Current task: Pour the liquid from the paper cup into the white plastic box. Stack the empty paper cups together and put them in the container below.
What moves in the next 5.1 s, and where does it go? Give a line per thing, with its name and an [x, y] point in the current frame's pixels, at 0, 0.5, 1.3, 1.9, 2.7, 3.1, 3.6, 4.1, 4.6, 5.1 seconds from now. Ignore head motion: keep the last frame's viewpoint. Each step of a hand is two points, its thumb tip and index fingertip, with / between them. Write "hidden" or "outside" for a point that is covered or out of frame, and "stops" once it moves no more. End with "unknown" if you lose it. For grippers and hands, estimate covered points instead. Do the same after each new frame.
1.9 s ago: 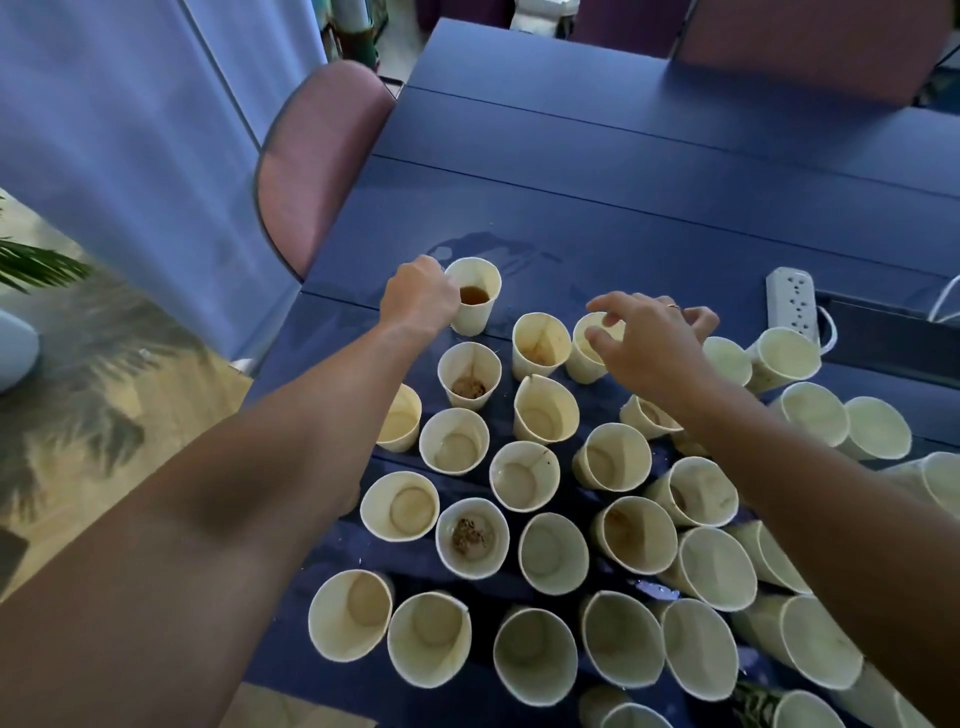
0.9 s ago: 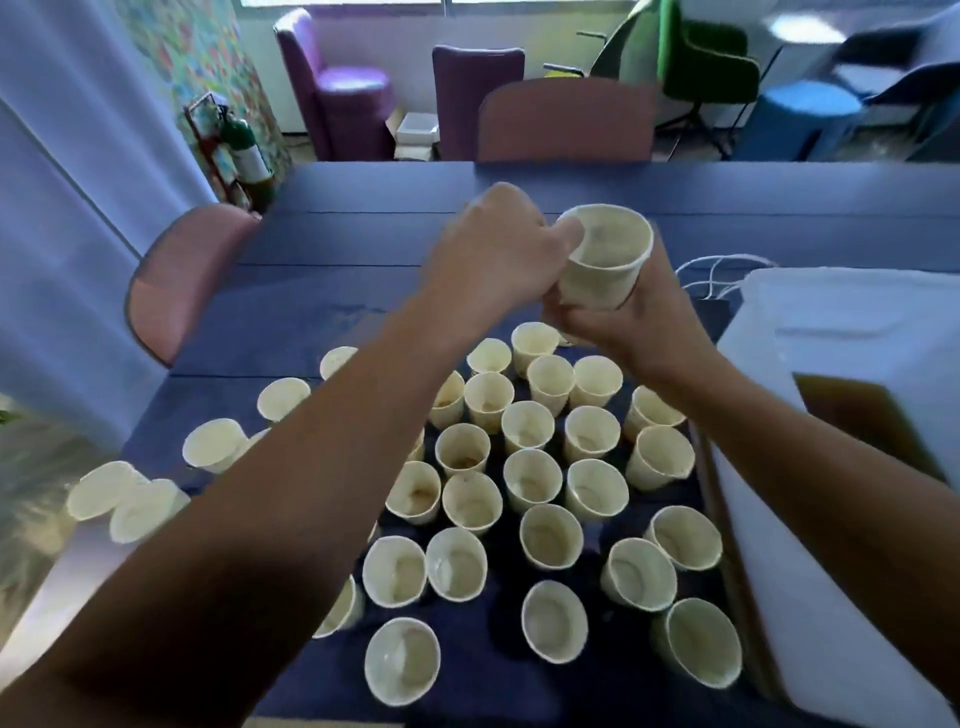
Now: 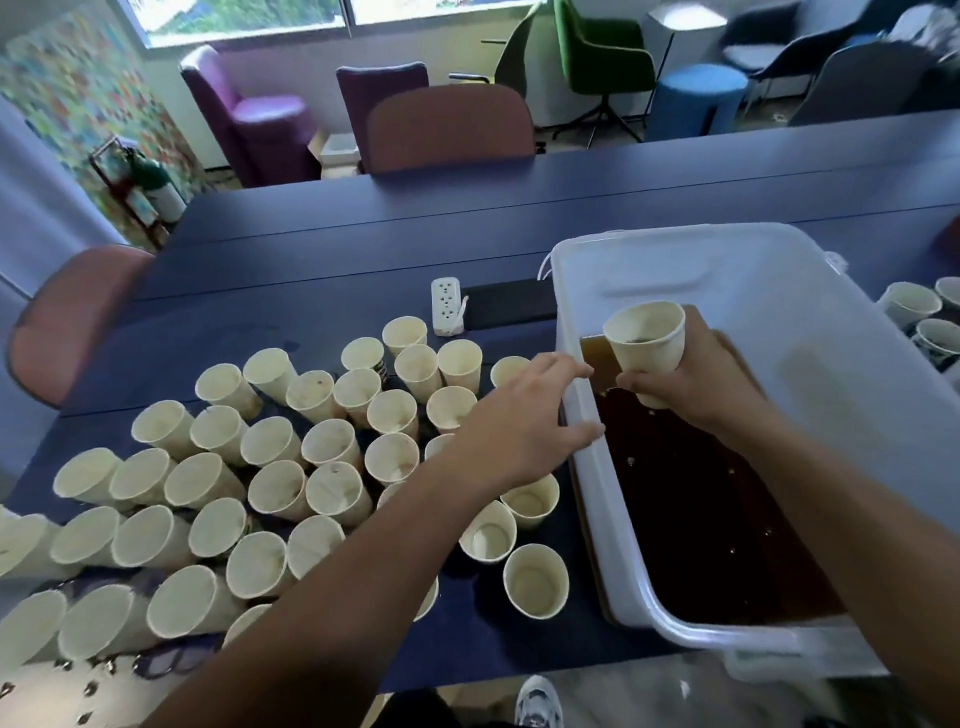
white paper cup: [646, 348] [638, 365] [630, 377] [633, 359] [635, 394] [616, 330] [426, 403] [82, 457] outside outside
left hand: [601, 423]/[591, 366] [609, 433]/[597, 369] [608, 434]/[595, 374] [607, 438]/[594, 375] [606, 437]/[596, 373] [603, 406]/[566, 339] [446, 430]/[394, 377] [131, 466]/[75, 443] outside outside
right hand: [620, 382]/[650, 325] [635, 403]/[646, 349] [644, 392]/[633, 344] [663, 378]/[636, 329] [675, 405]/[633, 358] [596, 373]/[631, 300] [413, 451]/[450, 374] [113, 538]/[93, 438] [16, 596]/[19, 586] [28, 589]/[64, 587]

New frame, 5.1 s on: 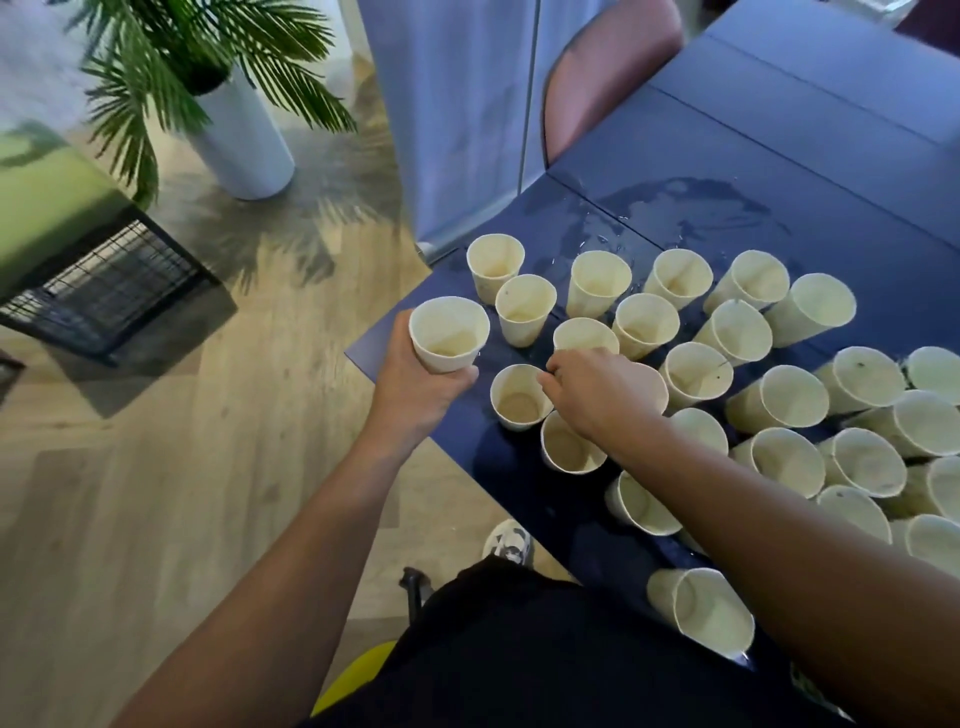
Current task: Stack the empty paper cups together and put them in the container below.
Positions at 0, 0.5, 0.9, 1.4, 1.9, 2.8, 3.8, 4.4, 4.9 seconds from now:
white paper cup: [449, 336] [454, 355] [496, 367] [495, 369] [466, 384] [487, 370] [472, 401] [470, 402] [530, 356]
white paper cup: [521, 396] [541, 329] [529, 320] [502, 341] [471, 357] [488, 351] [475, 386] [472, 387] [532, 342]
white paper cup: [525, 308] [525, 308] [525, 308] [525, 308] [521, 306] [511, 296] [480, 361] [475, 363] [534, 329]
dotted paper cup: [495, 264] [495, 264] [495, 264] [495, 264] [495, 264] [495, 264] [494, 265] [499, 263] [548, 283]
left hand: [472, 371]/[439, 323] [464, 387]/[446, 339] [516, 392]/[492, 342] [520, 384]/[488, 328] [493, 398]/[458, 347] [517, 388]/[484, 341] [498, 415]/[467, 371] [493, 416]/[461, 373] [554, 373]/[526, 326]
right hand: [548, 366]/[558, 380] [587, 298]/[583, 319] [578, 284]/[577, 314] [534, 298]/[540, 300] [544, 342]/[524, 321] [533, 306]/[517, 300] [520, 297]/[506, 253] [516, 248]/[516, 251] [584, 279]/[572, 272]

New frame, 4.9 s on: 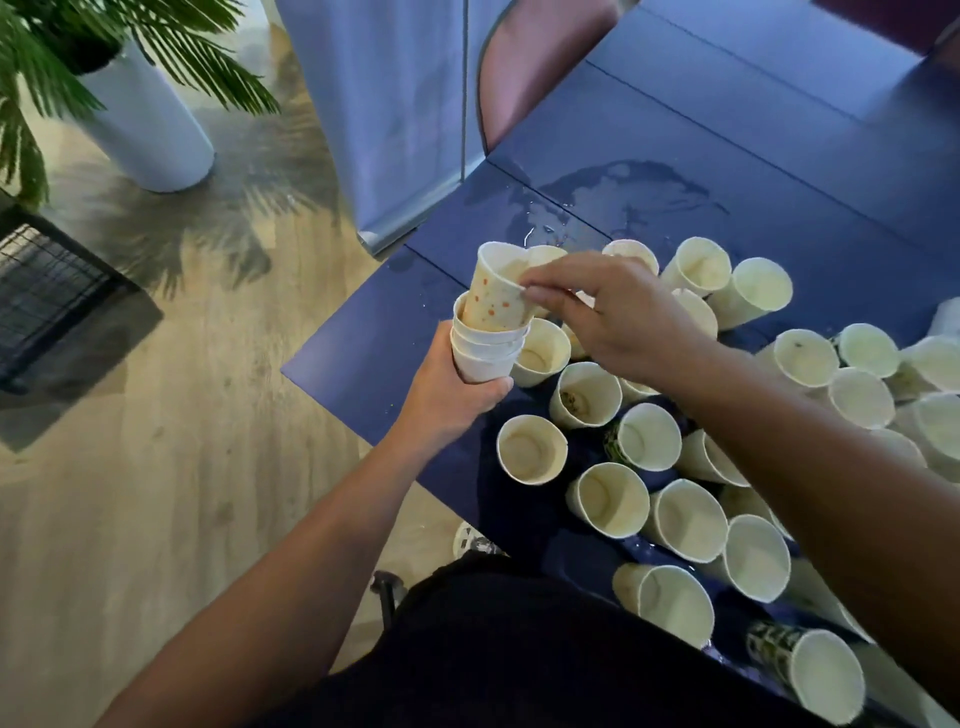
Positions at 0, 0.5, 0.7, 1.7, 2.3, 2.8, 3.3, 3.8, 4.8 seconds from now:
white paper cup: [485, 365] [469, 369] [457, 383] [473, 389] [458, 402] [468, 400] [489, 386] [482, 399] [478, 392]
white paper cup: [486, 350] [472, 353] [460, 368] [477, 376] [460, 388] hidden hidden hidden hidden
white paper cup: [487, 333] [478, 338] [465, 355] [482, 365] [461, 379] hidden hidden hidden hidden
dotted paper cup: [498, 288] [483, 311] [471, 326] [484, 348] [464, 365] hidden hidden hidden hidden
white paper cup: [531, 449] [531, 449] [531, 448] [494, 312] [468, 342] [481, 340] hidden hidden hidden
white paper cup: [540, 351] [540, 351] [540, 351] [540, 351] [531, 352] [528, 242] [507, 317] [503, 328] [500, 323]
white paper cup: [545, 260] [545, 260] [545, 260] [545, 260] [545, 260] [545, 260] [545, 260] [547, 275] [543, 203]
left hand: [511, 382]/[479, 332] [495, 385]/[464, 337] [484, 398]/[455, 349] [503, 401]/[469, 356] [486, 414]/[451, 360] [490, 414]/[461, 364] [520, 402]/[488, 351] [508, 412]/[481, 362] [501, 408]/[477, 361]
right hand: [535, 286]/[522, 278] [536, 427]/[550, 422] [530, 502]/[544, 470] [514, 327]/[497, 318] [547, 374]/[534, 362] [566, 255]/[558, 246] [515, 346]/[493, 325] [556, 291]/[555, 258] [587, 192]/[575, 166]

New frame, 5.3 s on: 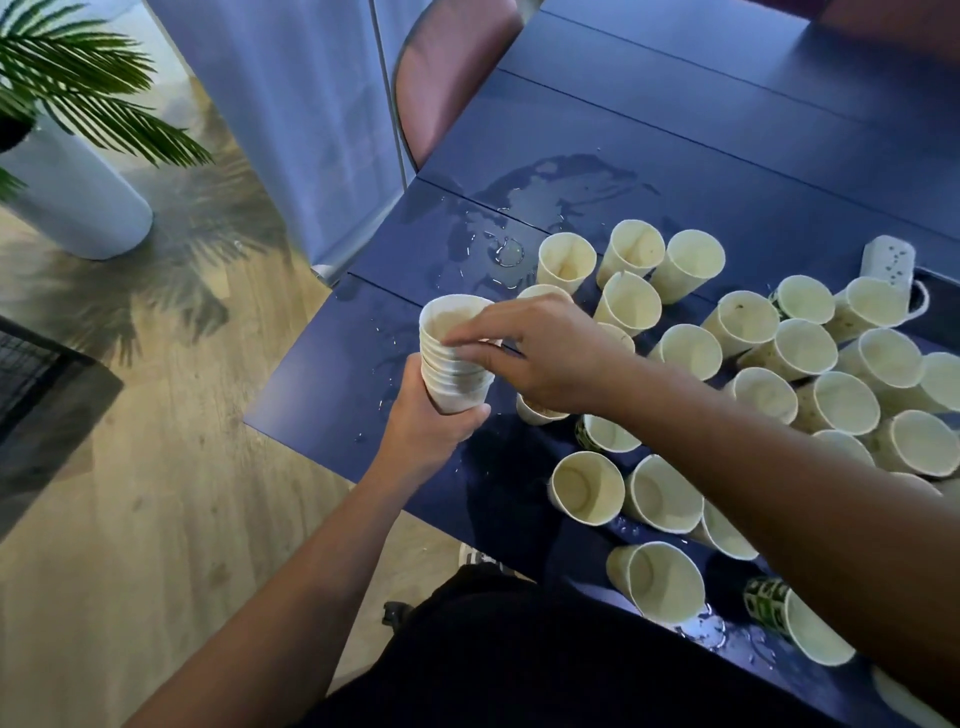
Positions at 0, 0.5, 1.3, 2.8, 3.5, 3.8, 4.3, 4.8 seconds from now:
white paper cup: [456, 399] [474, 422] [472, 478] [486, 519] [476, 518] [478, 511] [486, 507] [495, 504]
white paper cup: [456, 323] [510, 380] [525, 461] hidden hidden hidden hidden hidden
white paper cup: [658, 581] [658, 581] [658, 581] [536, 444] [502, 435] [502, 427] [516, 425] hidden
white paper cup: [586, 486] [586, 486] [586, 486] [586, 486] [586, 486] [581, 487] [651, 392] [531, 434]
left hand: [488, 407]/[451, 362] [518, 425]/[466, 380] [498, 490]/[472, 432] [519, 529]/[493, 464] [505, 529]/[481, 465] [507, 523]/[483, 458] [513, 522]/[493, 458] [527, 527]/[503, 457]
right hand: [465, 343]/[444, 332] [616, 375]/[591, 364] [603, 540]/[644, 545] [547, 481]/[531, 468] [574, 462]/[584, 465] [566, 500]/[568, 489] [678, 427]/[677, 406] [554, 482]/[529, 461]

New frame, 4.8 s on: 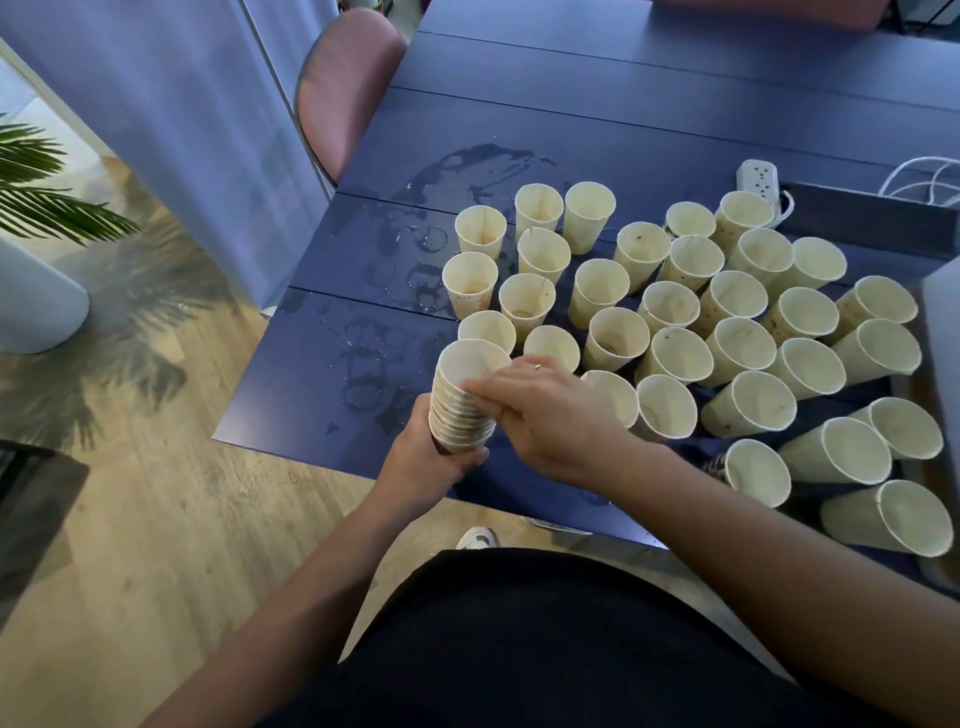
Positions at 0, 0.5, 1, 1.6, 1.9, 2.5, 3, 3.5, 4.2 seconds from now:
white paper cup: [458, 443] [427, 450] [429, 450] [451, 419] [439, 412] [409, 431] [419, 410] [425, 408] [406, 429]
white paper cup: [471, 369] [438, 372] [438, 371] hidden hidden hidden hidden hidden hidden
paper cup with brown residue: [486, 330] [482, 337] [468, 298] [465, 308] [440, 324] [414, 349] [417, 322] hidden hidden
dotted paper cup: [470, 282] [470, 282] [470, 282] [470, 282] [470, 282] [457, 297] [399, 249] [426, 309] [412, 326]
stained paper cup: [480, 231] [480, 231] [480, 231] [480, 231] [480, 231] [480, 231] [480, 231] [475, 235] [427, 226]
left hand: [489, 453]/[456, 402] [456, 454]/[423, 410] [455, 452]/[425, 409] [478, 423]/[450, 379] [465, 415]/[437, 372] [431, 435]/[402, 398] [446, 410]/[418, 371] [450, 407]/[424, 365] [432, 425]/[403, 383]
right hand: [492, 393]/[469, 384] [488, 369]/[477, 348] [490, 290]/[482, 274] [482, 307]/[463, 300] [442, 298]/[426, 295] [465, 289]/[452, 294] [414, 239]/[402, 230] [462, 221]/[451, 230] [436, 207]/[421, 177]

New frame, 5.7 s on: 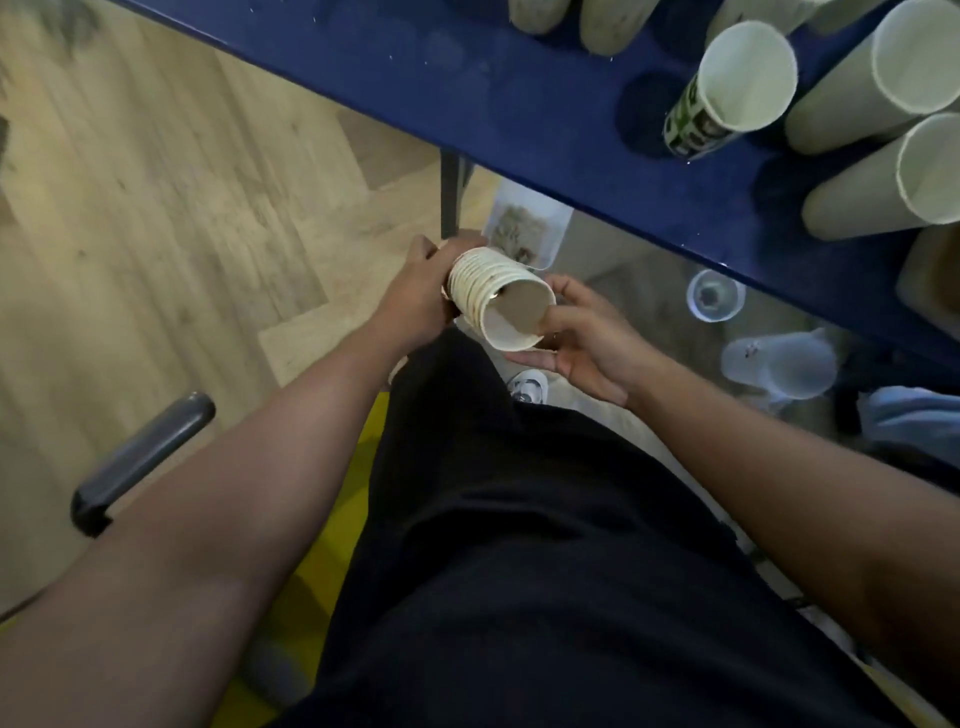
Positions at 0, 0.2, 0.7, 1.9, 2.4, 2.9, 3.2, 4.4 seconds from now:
white paper cup: [468, 270] [496, 260] [520, 231] hidden hidden hidden hidden hidden
stained paper cup: [514, 311] [518, 316] [528, 281] hidden hidden hidden hidden hidden
dotted paper cup: [537, 15] [537, 15] [537, 15] [537, 15] [537, 15] [537, 15] outside outside
left hand: [457, 306]/[474, 250] [467, 296]/[486, 275] [518, 236]/[522, 255] [484, 292]/[496, 284] [513, 229]/[528, 219] [446, 64]/[474, 42] outside outside
right hand: [529, 334]/[525, 298] [532, 341]/[535, 295] [530, 304]/[541, 266] [546, 314]/[537, 291] [590, 217]/[575, 196] outside outside outside

